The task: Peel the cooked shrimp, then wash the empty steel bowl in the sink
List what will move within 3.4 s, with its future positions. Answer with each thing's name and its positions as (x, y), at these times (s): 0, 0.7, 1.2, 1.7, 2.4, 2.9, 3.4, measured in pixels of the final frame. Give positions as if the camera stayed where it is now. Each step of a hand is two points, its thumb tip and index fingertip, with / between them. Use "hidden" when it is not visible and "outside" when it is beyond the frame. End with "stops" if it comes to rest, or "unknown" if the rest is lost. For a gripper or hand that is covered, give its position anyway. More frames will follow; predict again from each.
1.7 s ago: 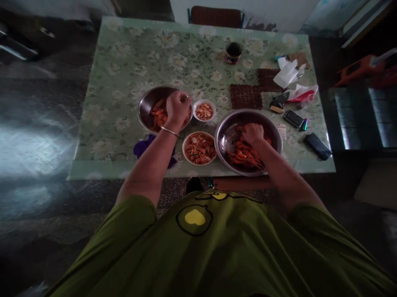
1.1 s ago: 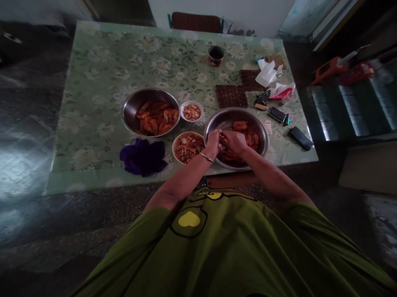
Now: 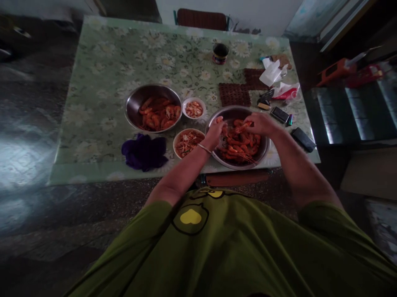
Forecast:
handful of cooked shrimp: (220, 121) (221, 128) (225, 127) (219, 126) (224, 127) (184, 110) (149, 115)
left hand: (228, 122)/(224, 117) (224, 124)/(221, 120) (221, 113)/(226, 120) (222, 120)/(217, 119) (227, 115)/(225, 121) (187, 98)/(184, 103) (155, 104)/(144, 99)
right hand: (244, 127)/(243, 123) (241, 123)/(244, 123) (236, 125)/(234, 122) (246, 123)/(245, 124) (239, 120)/(240, 118) (254, 121)/(250, 120) (245, 129)/(242, 129)

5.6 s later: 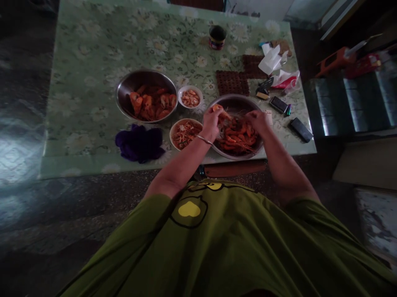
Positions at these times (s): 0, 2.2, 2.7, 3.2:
handful of cooked shrimp: (220, 111) (218, 109) (159, 86) hidden
left hand: (225, 103)/(221, 107) (223, 96)/(219, 97) (162, 88)/(155, 75) (200, 104)/(201, 102)

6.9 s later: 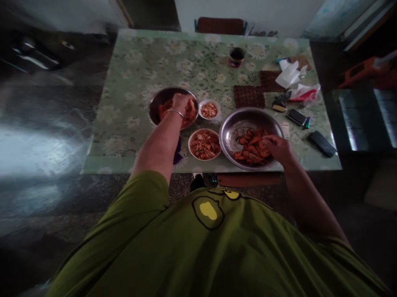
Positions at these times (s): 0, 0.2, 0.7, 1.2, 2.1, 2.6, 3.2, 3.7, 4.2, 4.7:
handful of cooked shrimp: hidden hidden hidden (233, 127) (231, 128) (238, 133) (237, 130) (237, 129) (235, 131) (243, 128)
left hand: (194, 95)/(185, 96) (192, 96)/(187, 94) (245, 136)/(246, 130) (239, 129)/(236, 123) (237, 128)/(235, 124) (243, 130)/(240, 131) (237, 116)/(239, 123) (241, 113)/(238, 121) (238, 115)/(236, 122) (250, 121)/(251, 125)
right hand: (264, 140)/(261, 139) (265, 139)/(263, 139) (255, 141)/(254, 137) (248, 140)/(247, 138) (245, 141)/(245, 139) (245, 133)/(246, 133) (263, 145)/(264, 139) (267, 136)/(266, 131) (264, 129)/(262, 125) (244, 128)/(244, 127)

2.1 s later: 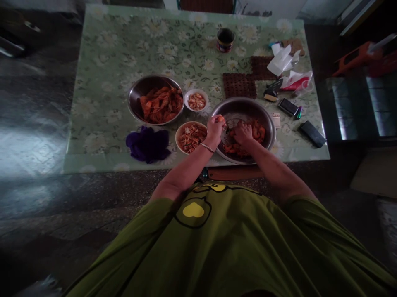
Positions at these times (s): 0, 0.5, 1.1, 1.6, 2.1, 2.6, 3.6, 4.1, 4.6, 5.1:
handful of cooked shrimp: (220, 120) (227, 125) (225, 122) (225, 121) (224, 122) (232, 120) (232, 119) (186, 92) (154, 95) hidden
left hand: (225, 120)/(223, 115) (232, 121)/(228, 123) (225, 106)/(227, 114) (228, 103)/(226, 112) (225, 105)/(224, 113) (239, 112)/(240, 117) unknown
right hand: (235, 133)/(235, 131) (234, 125)/(235, 125) (253, 136)/(255, 131) (257, 127)/(257, 123) (254, 120)/(252, 115) (232, 120)/(233, 119) (236, 125)/(237, 126) (226, 102)/(223, 102) (256, 119)/(254, 122) (238, 129)/(239, 127)

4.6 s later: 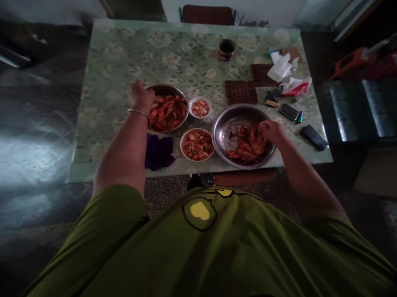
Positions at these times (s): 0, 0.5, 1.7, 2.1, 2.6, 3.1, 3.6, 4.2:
handful of cooked shrimp: hidden hidden (231, 118) (236, 124) (228, 123) (228, 124) (228, 114) (233, 119)
left hand: (158, 90)/(150, 86) (232, 126)/(233, 125) (239, 115)/(236, 119) (244, 124)/(241, 124) (234, 123)/(231, 116) (235, 122)/(230, 116) (235, 116)/(232, 108) (243, 121)/(235, 113)
right hand: (260, 125)/(258, 127) (242, 134)/(242, 132) (248, 135)/(249, 131) (240, 122)/(241, 120) (233, 138)/(235, 137) (253, 130)/(255, 128) (250, 121)/(252, 121) (249, 110)/(246, 114)

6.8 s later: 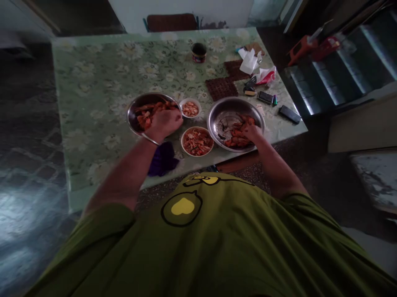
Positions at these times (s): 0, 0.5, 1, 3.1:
handful of cooked shrimp: hidden (238, 124) (226, 128) (227, 132)
left hand: (181, 119)/(182, 120) (234, 127)/(235, 128) (227, 123)/(228, 124) (226, 121)/(224, 123)
right hand: (243, 132)/(245, 132) (237, 125)/(239, 125) (250, 131)/(249, 130) (235, 139)/(233, 138)

